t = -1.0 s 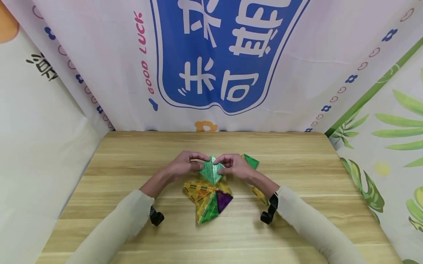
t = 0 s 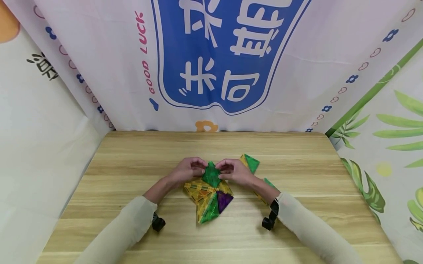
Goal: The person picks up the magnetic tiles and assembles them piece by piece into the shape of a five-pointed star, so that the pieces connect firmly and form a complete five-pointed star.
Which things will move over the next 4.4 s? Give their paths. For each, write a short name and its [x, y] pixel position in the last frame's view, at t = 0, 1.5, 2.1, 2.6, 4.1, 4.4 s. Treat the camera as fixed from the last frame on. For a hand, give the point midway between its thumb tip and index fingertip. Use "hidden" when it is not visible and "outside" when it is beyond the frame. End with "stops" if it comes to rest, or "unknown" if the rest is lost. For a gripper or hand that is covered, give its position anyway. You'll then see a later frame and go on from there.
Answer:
green magnetic tile pyramid: [211, 175] [205, 175] [195, 178] [190, 179] stops
yellow, green and purple magnetic tile star assembly: [211, 198] [210, 196] [213, 188] [206, 186] stops
left hand: [201, 169] [201, 171] [187, 174] [202, 167] [251, 186] [253, 186]
right hand: [212, 173] [210, 185] [210, 180] [223, 176] [260, 189] [259, 190]

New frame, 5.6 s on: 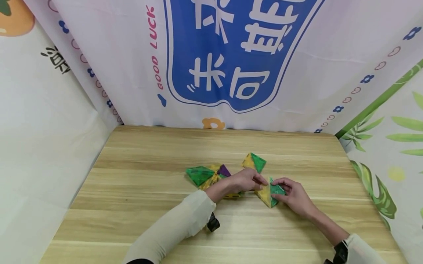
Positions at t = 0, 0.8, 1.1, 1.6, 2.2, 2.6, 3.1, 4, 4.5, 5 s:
green magnetic tile pyramid: [200, 175] [200, 175] [200, 175] [200, 175] [200, 175] [200, 175] [200, 175] [200, 175] [199, 180] [207, 198]
yellow, green and purple magnetic tile star assembly: [219, 175] [219, 175] [219, 175] [219, 175] [219, 175] [219, 175] [219, 175] [217, 186] [219, 185] [223, 189]
yellow and green magnetic tile pyramid: [270, 193] [250, 169] [237, 164] [220, 159] [213, 159] [212, 159] [212, 160] [215, 162] [212, 165] [204, 178]
left hand: [259, 186] [238, 165] [224, 159] [208, 153] [200, 154] [200, 156] [201, 157] [208, 160] [205, 164] [201, 177]
right hand: [266, 190] [249, 167] [235, 159] [219, 154] [211, 154] [210, 155] [213, 158] [224, 188] [229, 188] [236, 182]

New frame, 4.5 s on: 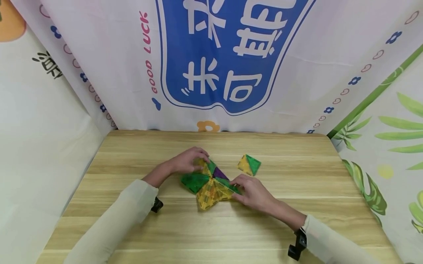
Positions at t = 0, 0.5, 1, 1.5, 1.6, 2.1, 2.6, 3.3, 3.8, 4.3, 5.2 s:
green magnetic tile pyramid: [194, 182] [203, 200] [205, 203] stops
yellow and green magnetic tile pyramid: [208, 167] [199, 180] [201, 183] stops
yellow and green magnetic tile pyramid: [249, 164] [249, 164] [249, 164] [248, 164] [248, 164] [244, 163] [241, 163] [241, 162] [238, 163] [227, 163] [216, 171]
left hand: [201, 166] [196, 179] [205, 168] [218, 158] [219, 159] [225, 161] [227, 159] [228, 161] [226, 161] [216, 159] [206, 165]
right hand: [225, 190] [232, 184] [240, 171] [248, 164] [248, 164] [242, 163] [238, 163] [238, 164] [237, 164] [228, 162] [218, 170]

